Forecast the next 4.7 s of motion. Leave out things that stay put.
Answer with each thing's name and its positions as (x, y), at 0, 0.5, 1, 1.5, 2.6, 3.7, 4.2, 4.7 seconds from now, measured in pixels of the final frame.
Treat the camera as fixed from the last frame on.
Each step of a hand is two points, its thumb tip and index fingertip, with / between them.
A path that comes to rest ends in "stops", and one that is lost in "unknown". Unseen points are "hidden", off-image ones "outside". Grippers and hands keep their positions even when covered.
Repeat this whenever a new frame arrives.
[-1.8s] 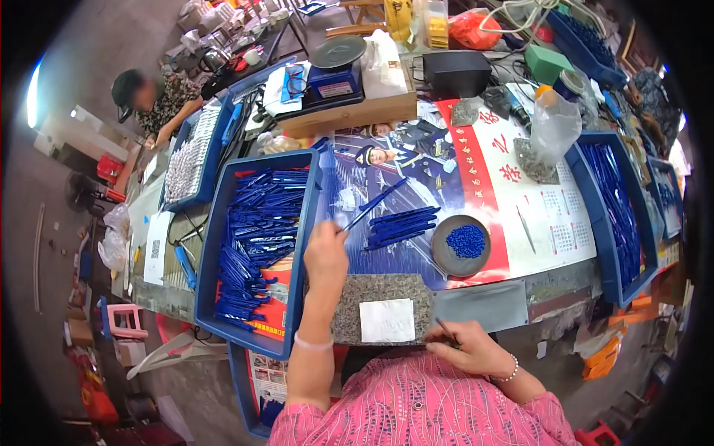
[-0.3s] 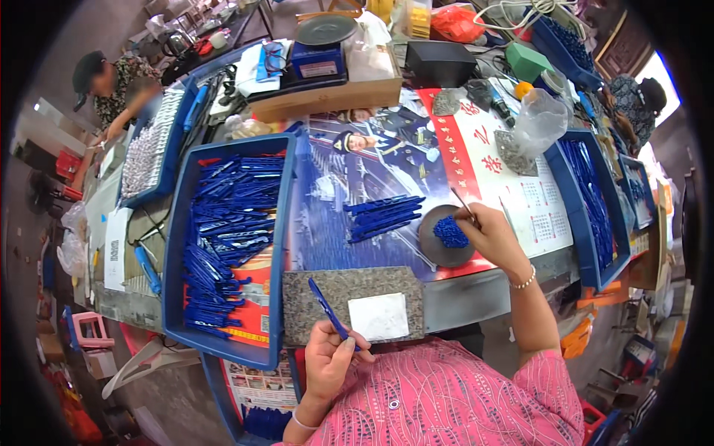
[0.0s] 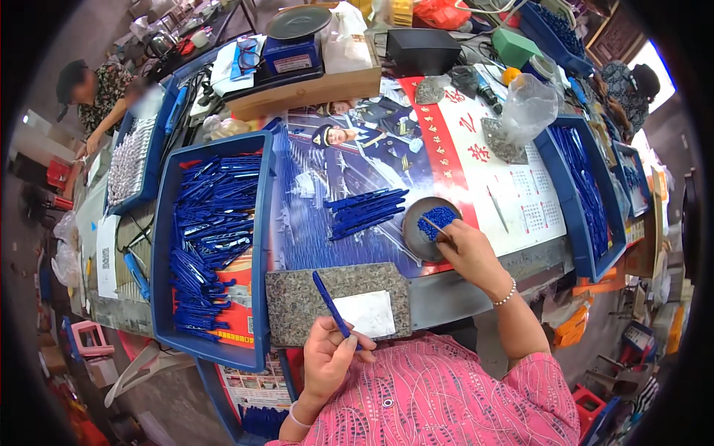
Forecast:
long blue plastic piece with hooked end: (332, 307) (329, 312) (357, 300) (366, 300) (375, 300) (385, 304) (385, 307) (394, 314)
thin metal file with dark handle: (443, 233) (426, 232) (442, 273) (418, 294) (395, 332) (402, 336) (407, 318) (420, 303)
left hand: (350, 338)/(346, 326) (346, 342)/(340, 329) (364, 336)/(365, 321) (369, 337)/(372, 319) (375, 338)/(367, 322) (374, 344)/(367, 326) (376, 351)/(369, 331) (376, 353)/(375, 337)
right hand: (444, 244)/(445, 238) (435, 239)/(438, 234) (417, 303)/(421, 294) (404, 315)/(399, 311) (378, 331)/(379, 320) (385, 338)/(385, 329) (383, 340)/(387, 338) (393, 310)/(388, 304)

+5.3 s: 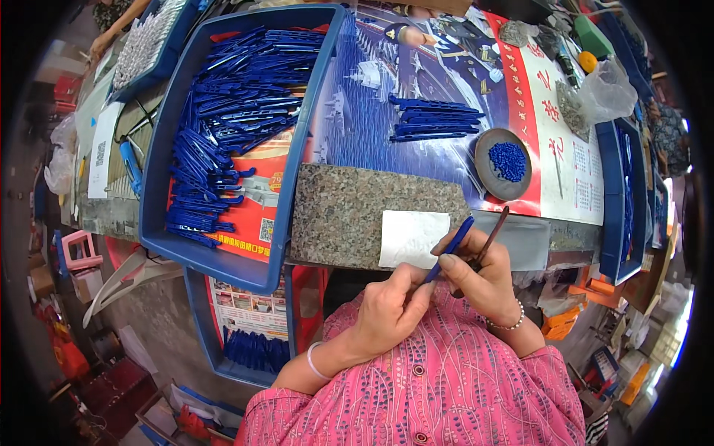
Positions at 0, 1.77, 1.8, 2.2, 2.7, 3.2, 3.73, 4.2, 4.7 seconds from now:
long blue plastic piece with hooked end: (447, 253) (417, 238) (417, 238) (419, 258) (412, 263) (416, 254) (464, 205) (486, 196) (496, 209)
thin metal file with dark handle: (483, 251) (472, 272) (473, 272) (455, 241) (444, 231) (449, 228) (503, 182) (521, 181) (536, 192)
left hand: (426, 285)/(421, 279) (411, 281)/(419, 285) (410, 281)/(419, 285) (396, 297)/(409, 310) (390, 283)/(414, 290) (397, 279)/(420, 281) (434, 228)/(448, 247) (454, 214)/(466, 236) (461, 220)/(482, 240)
right hand: (442, 260)/(437, 250) (442, 267)/(431, 258) (448, 268)/(439, 257) (438, 241)/(426, 224) (413, 250)/(405, 252) (418, 242)/(408, 245) (480, 178)/(462, 196) (505, 174)/(484, 186) (517, 189)/(513, 205)

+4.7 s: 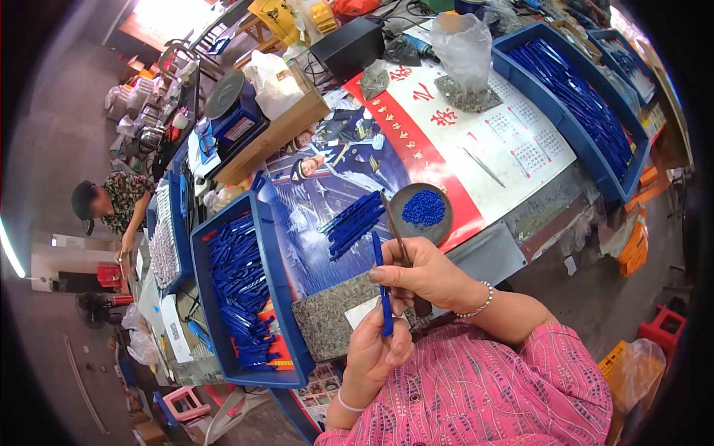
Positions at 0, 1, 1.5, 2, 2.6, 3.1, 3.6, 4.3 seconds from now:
long blue plastic piece with hooked end: (383, 285) (384, 294) (384, 294) (388, 295) (387, 313) (390, 339) (393, 338) (414, 341)
thin metal file with dark handle: (404, 253) (403, 280) (404, 286) (397, 289) (435, 295) (432, 291) (422, 294) (440, 302)
left hand: (372, 302)/(394, 307) (369, 312)/(392, 314) (366, 314)/(396, 305) (375, 314)/(389, 321) (368, 324)/(390, 302) (380, 328)/(404, 335) (387, 325)/(405, 338) (409, 340)/(428, 348)
right hand: (372, 272)/(390, 276) (389, 319)/(372, 294) (394, 323)/(379, 305) (396, 321)/(382, 304) (413, 318)/(417, 304) (412, 314)/(406, 304) (402, 321)/(396, 316) (423, 333)/(413, 329)

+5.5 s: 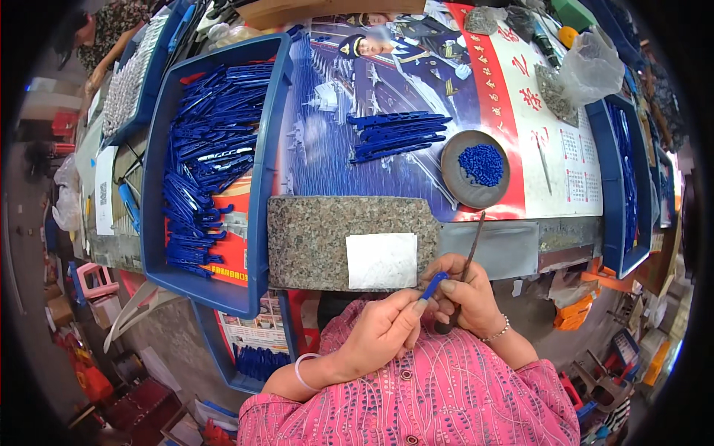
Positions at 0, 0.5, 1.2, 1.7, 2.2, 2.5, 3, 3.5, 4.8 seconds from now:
long blue plastic piece with hooked end: (421, 303) (418, 299) (346, 259) (345, 256) (348, 256) (348, 256) (350, 257) (343, 254) (344, 256)
thin metal file with dark handle: (465, 271) (467, 269) (425, 278) (403, 271) (401, 271) (400, 271) (399, 273) (393, 271) (391, 264)
left hand: (420, 304)/(434, 312) (418, 303)/(428, 299) (353, 259)/(366, 258) (355, 255)/(368, 255) (357, 257)/(365, 257) (357, 258)/(363, 257) (358, 260)/(354, 261) (351, 255)/(358, 261) (352, 257)/(347, 263)
right hand: (442, 284)/(427, 275) (438, 281)/(424, 271) (441, 302)/(428, 265) (432, 305)/(413, 272) (429, 304)/(408, 272) (426, 303)/(407, 271) (420, 303)/(403, 271) (417, 304)/(401, 269) (414, 295)/(395, 265)

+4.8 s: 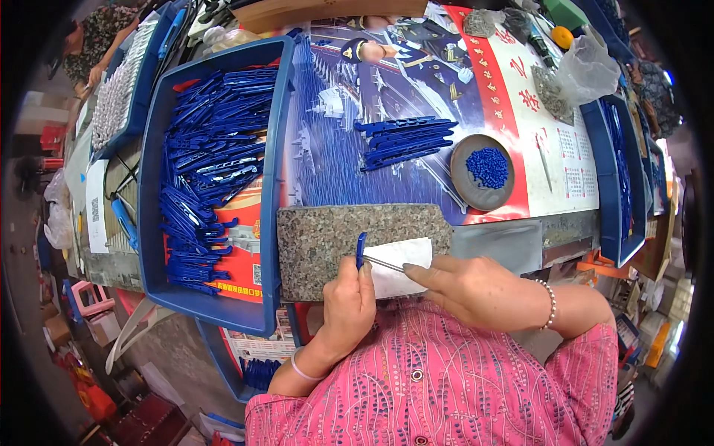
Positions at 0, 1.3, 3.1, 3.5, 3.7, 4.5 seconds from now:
long blue plastic piece with hooked end: (359, 265) (392, 307) (356, 302) (333, 288) stops
thin metal file with dark handle: (411, 272) (423, 248) (419, 252) (389, 295) stops
left hand: (368, 266)/(362, 273) (394, 310)/(391, 293) (362, 305)/(374, 314) (338, 289)/(352, 290) (341, 287)/(354, 286) (344, 288)/(353, 294)
right hand: (435, 301)/(414, 273) (403, 275)/(410, 275) (408, 271)/(390, 253) (427, 324)/(405, 299) stops

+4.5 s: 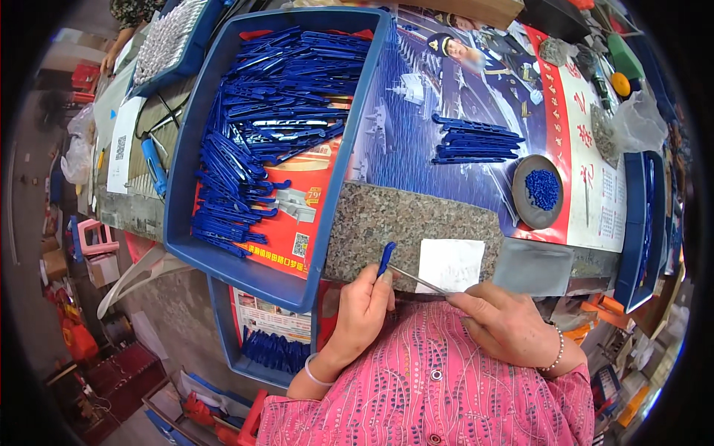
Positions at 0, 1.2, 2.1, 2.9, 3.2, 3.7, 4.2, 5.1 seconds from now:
long blue plastic piece with hooked end: (380, 273) (375, 298) (418, 312) (427, 308) (422, 310) (423, 305) (425, 279) (422, 267)
thin metal file with dark handle: (442, 292) (432, 315) (464, 265) (459, 253) (459, 254) (461, 248) (483, 270) (486, 285)
left hand: (389, 274)/(394, 283) (384, 301)/(378, 304) (422, 318)/(432, 328) (423, 318)/(428, 301) (424, 316)/(424, 294) (427, 310)/(424, 288) (432, 283)/(438, 283) (430, 271)/(435, 274)
right hand: (471, 323)/(455, 298) (455, 341)/(444, 319) (452, 300)/(447, 283) (444, 281)/(439, 281) (443, 282)/(432, 281) (446, 280)/(432, 276) (494, 300)/(493, 268) (506, 316)/(498, 290)

